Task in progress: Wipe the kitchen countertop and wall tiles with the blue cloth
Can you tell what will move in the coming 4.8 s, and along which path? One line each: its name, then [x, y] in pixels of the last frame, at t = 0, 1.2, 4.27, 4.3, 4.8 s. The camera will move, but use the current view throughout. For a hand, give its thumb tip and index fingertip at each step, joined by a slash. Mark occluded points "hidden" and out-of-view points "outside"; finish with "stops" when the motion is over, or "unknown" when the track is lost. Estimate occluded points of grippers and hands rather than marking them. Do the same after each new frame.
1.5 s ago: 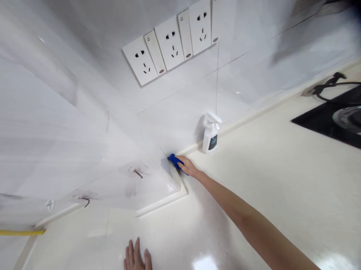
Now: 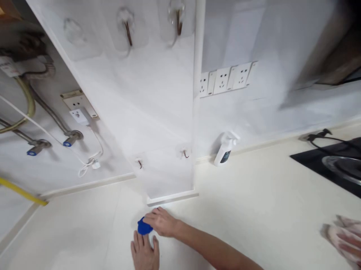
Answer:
blue cloth: [145, 226] [214, 241] [208, 185] [209, 187] [204, 240]
left hand: [151, 238]/[144, 230] [206, 245]/[203, 234] [148, 235]/[140, 225] stops
right hand: [150, 224]/[143, 222] [225, 250]/[220, 242] [198, 185]/[195, 179] [199, 187]/[196, 181] [185, 244]/[185, 224]

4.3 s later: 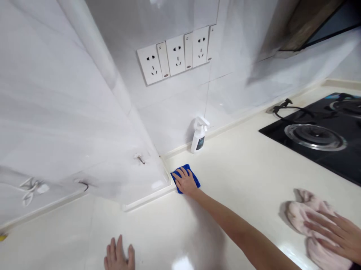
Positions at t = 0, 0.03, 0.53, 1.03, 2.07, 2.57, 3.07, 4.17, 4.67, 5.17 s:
blue cloth: [186, 178] [187, 180] [184, 235] [166, 251] [112, 231] [117, 196] [117, 195] [123, 211] [121, 191] [125, 195]
left hand: [129, 248]/[120, 238] [129, 248]/[120, 238] [128, 248]/[120, 237] [184, 260]/[176, 238] [117, 228]/[117, 214] [120, 191]/[121, 184] [124, 194]/[122, 185] [124, 209]/[126, 198] [123, 189]/[125, 182] [122, 199]/[127, 190]
right hand: [176, 181]/[173, 174] [177, 183]/[174, 176] [166, 247]/[166, 225] [213, 265]/[206, 247] outside unknown

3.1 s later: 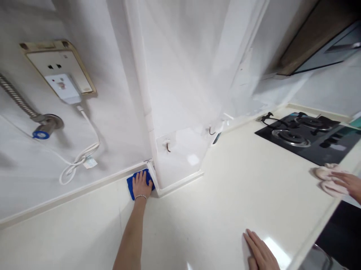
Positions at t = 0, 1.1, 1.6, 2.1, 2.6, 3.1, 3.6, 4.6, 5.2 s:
blue cloth: [140, 183] [153, 196] [146, 179] [152, 181] [169, 221] [197, 235] [196, 242] [199, 180] [172, 197]
left hand: [149, 181]/[146, 172] [158, 192]/[156, 182] [150, 175]/[151, 169] [152, 184]/[154, 175] [177, 228]/[183, 212] [176, 240]/[174, 226] [186, 236]/[181, 232] [138, 202]/[130, 195] [140, 205]/[131, 197]

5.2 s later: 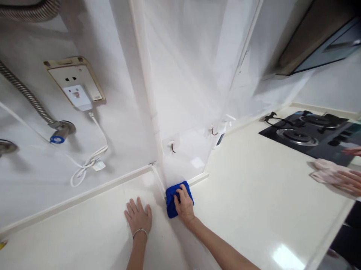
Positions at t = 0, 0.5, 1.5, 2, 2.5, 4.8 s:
blue cloth: [178, 199] [171, 202] [181, 199] [225, 224] [222, 250] [154, 180]
left hand: [146, 207]/[137, 199] [146, 206]/[137, 199] [146, 207]/[138, 199] [145, 208]/[137, 200] [199, 242]/[199, 231] [154, 173]/[151, 170]
right hand: [176, 196]/[175, 192] [174, 198]/[169, 196] [181, 199]/[176, 195] [234, 213]/[218, 218] [231, 235]/[216, 243] [262, 263]/[256, 244]

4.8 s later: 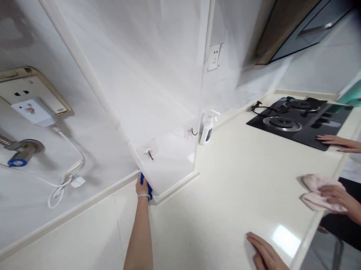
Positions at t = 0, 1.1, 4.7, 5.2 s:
blue cloth: [146, 186] [186, 237] [199, 163] [194, 162]
left hand: [145, 178]/[142, 176] [182, 232]/[175, 216] unknown
right hand: [256, 257]/[248, 239] [256, 253]/[246, 236] [202, 159]/[198, 159] unknown

